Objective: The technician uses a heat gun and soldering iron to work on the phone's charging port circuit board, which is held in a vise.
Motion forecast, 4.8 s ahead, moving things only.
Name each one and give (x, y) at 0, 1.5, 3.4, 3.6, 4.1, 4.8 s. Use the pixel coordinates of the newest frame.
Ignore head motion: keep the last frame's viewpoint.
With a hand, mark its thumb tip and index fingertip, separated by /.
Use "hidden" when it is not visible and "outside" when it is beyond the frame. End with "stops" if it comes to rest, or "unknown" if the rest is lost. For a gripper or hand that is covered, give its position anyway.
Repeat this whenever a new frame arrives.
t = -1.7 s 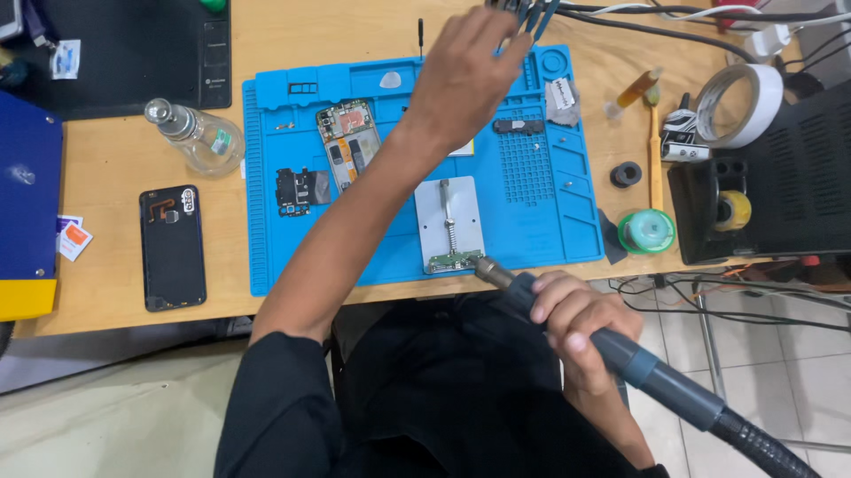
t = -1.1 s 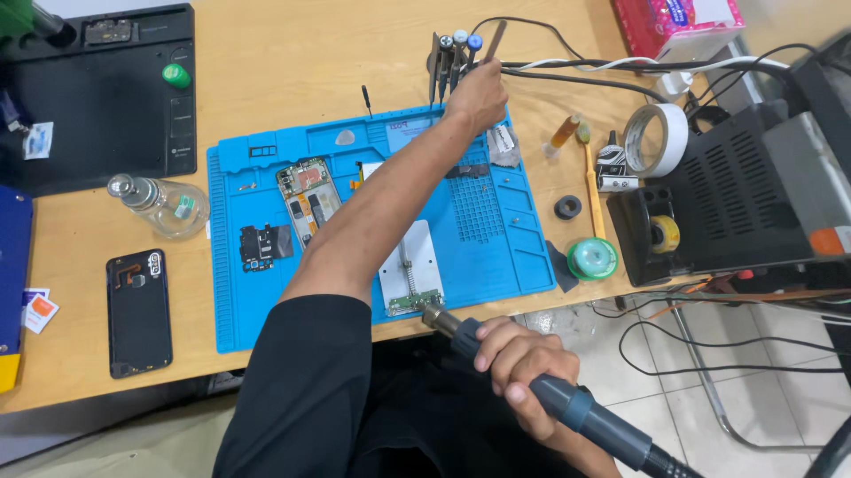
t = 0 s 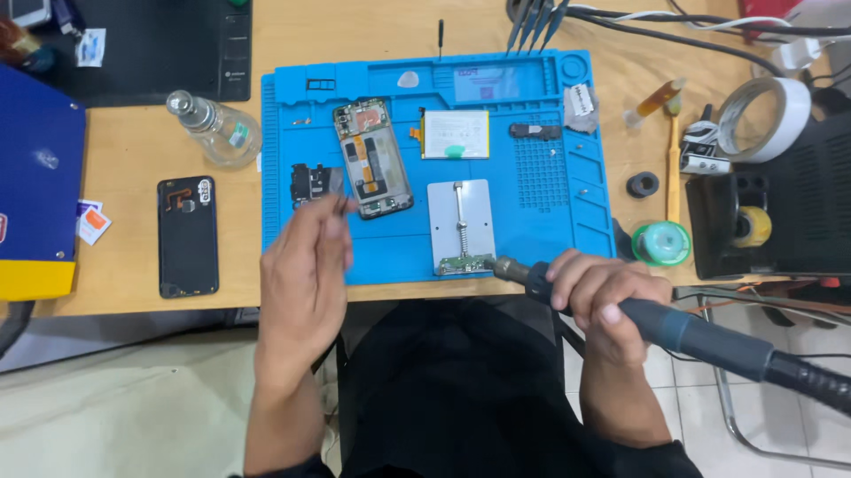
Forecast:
dark grey hot air gun: (636, 316) (611, 315) hidden hidden hidden (691, 419)
silver metal tweezers: (338, 193) (444, 344) (467, 344) (468, 343) (467, 326) (461, 348)
left hand: (330, 220)/(357, 206) (452, 331)/(464, 325) (476, 325)/(484, 325) (479, 327)/(487, 324) (473, 327)/(484, 327) (468, 330)/(480, 325)
right hand: (607, 313)/(600, 326) (568, 306)/(568, 318) unknown

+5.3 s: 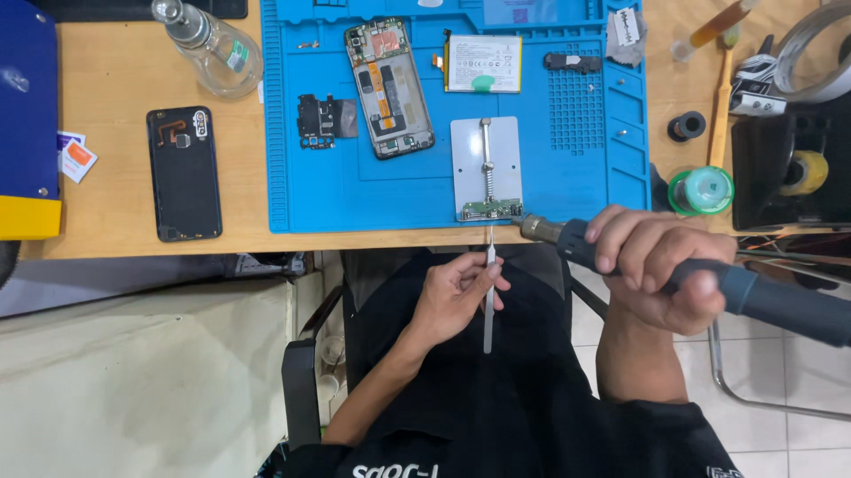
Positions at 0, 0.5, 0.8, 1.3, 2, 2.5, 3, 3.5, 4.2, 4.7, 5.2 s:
dark grey hot air gun: (691, 276) (678, 257) (666, 245) (674, 247) (664, 241) (656, 234) (649, 225) (648, 224) (656, 224) (655, 228) (645, 239)
right hand: (713, 290)/(649, 289) (731, 277)/(642, 277) (654, 248)/(627, 265) (662, 254)/(638, 270) (648, 243)/(633, 261) (639, 228)/(627, 250) (630, 216)/(622, 237) (628, 214)/(621, 238) (641, 215)/(634, 239) (638, 217)/(633, 241) (623, 233)/(621, 258)

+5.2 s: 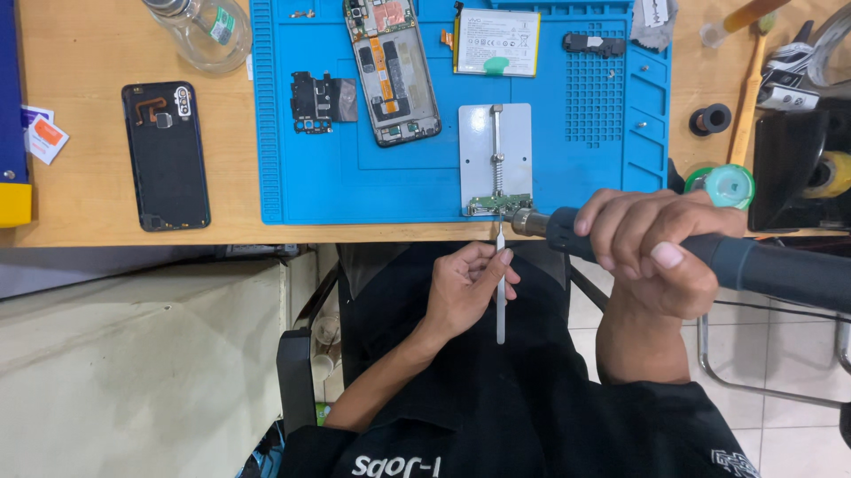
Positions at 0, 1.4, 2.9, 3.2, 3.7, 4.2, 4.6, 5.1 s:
dark grey hot air gun: (678, 250) (680, 242) (684, 238) (679, 235) (676, 232) (685, 236) stops
right hand: (655, 242)/(648, 267) (657, 231)/(650, 255) (666, 227)/(656, 252) (653, 225)/(645, 253) (652, 224)/(644, 248) (660, 226)/(653, 249) (662, 219)/(653, 245) (670, 220)/(661, 246)

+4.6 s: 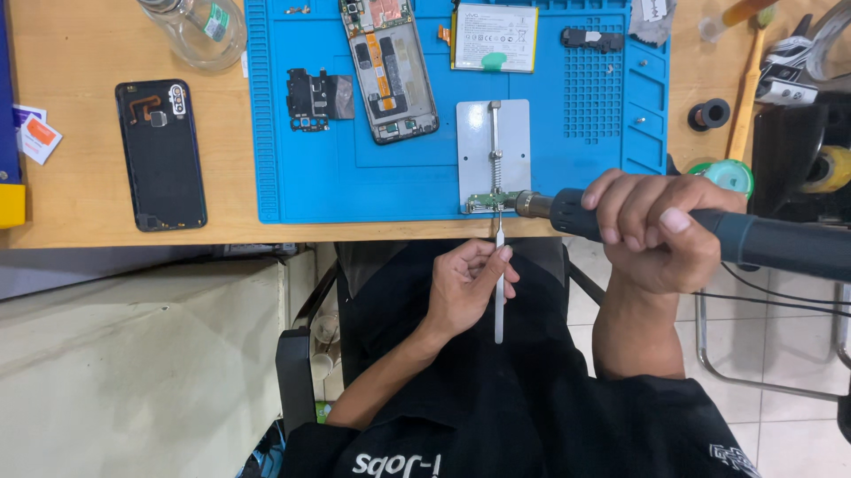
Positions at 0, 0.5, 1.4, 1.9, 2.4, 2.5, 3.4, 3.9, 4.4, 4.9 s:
dark grey hot air gun: (685, 230) (691, 228) (689, 233) (667, 227) (664, 222) (671, 215) (667, 217) (666, 218) (667, 216) (686, 218)
right hand: (663, 215)/(654, 241) (672, 216)/(662, 242) (671, 221)/(661, 250) (626, 203)/(623, 234) (622, 196)/(622, 224) (629, 191)/(627, 222) (629, 195)/(626, 223) (629, 195)/(627, 224) (631, 194)/(628, 224) (652, 199)/(647, 230)

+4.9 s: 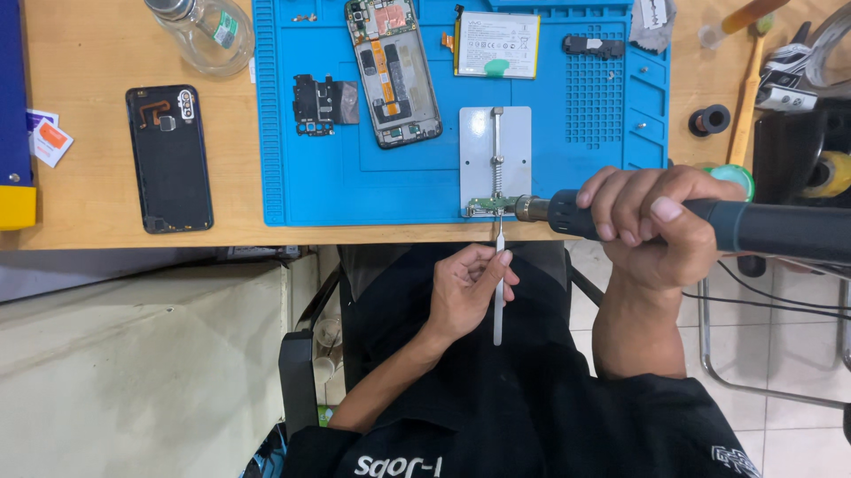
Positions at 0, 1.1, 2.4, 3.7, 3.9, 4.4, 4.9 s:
dark grey hot air gun: (685, 222) (650, 229) (646, 209) (679, 214) (680, 220) (681, 221) (674, 218)
right hand: (651, 203)/(647, 234) (599, 201)/(603, 240) (599, 180)/(604, 211) (639, 188)/(640, 225) (644, 193)/(643, 228) (641, 194)/(641, 226) (630, 189)/(630, 224)

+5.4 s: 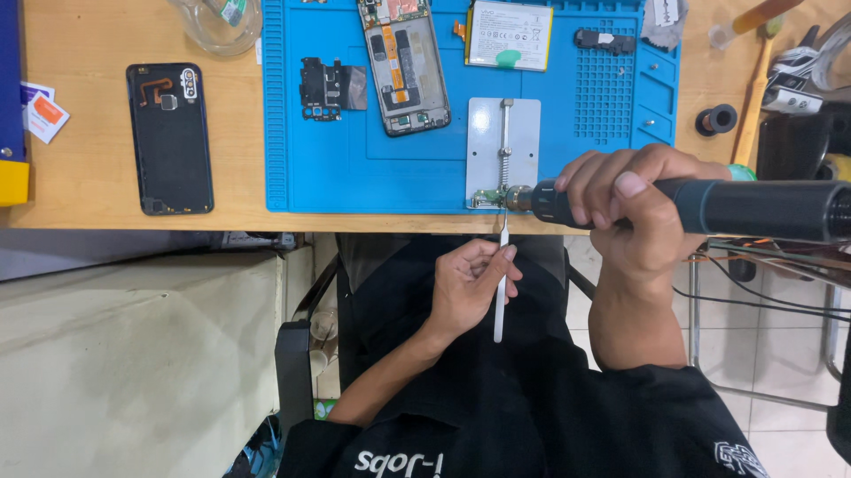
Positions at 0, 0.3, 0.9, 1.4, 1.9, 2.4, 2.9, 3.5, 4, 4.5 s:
dark grey hot air gun: (662, 206) (663, 204) (666, 200) (678, 206) (690, 215) (688, 215) (684, 214) (675, 217) (681, 218) (712, 236)
right hand: (619, 177)/(619, 206) (619, 176)/(622, 207) (624, 172)/(625, 191) (633, 179)/(635, 198) (650, 185)/(649, 222) (649, 186)/(646, 222) (643, 185)/(643, 223) (636, 187)/(635, 225) (645, 191)/(640, 228) (752, 241)/(728, 257)

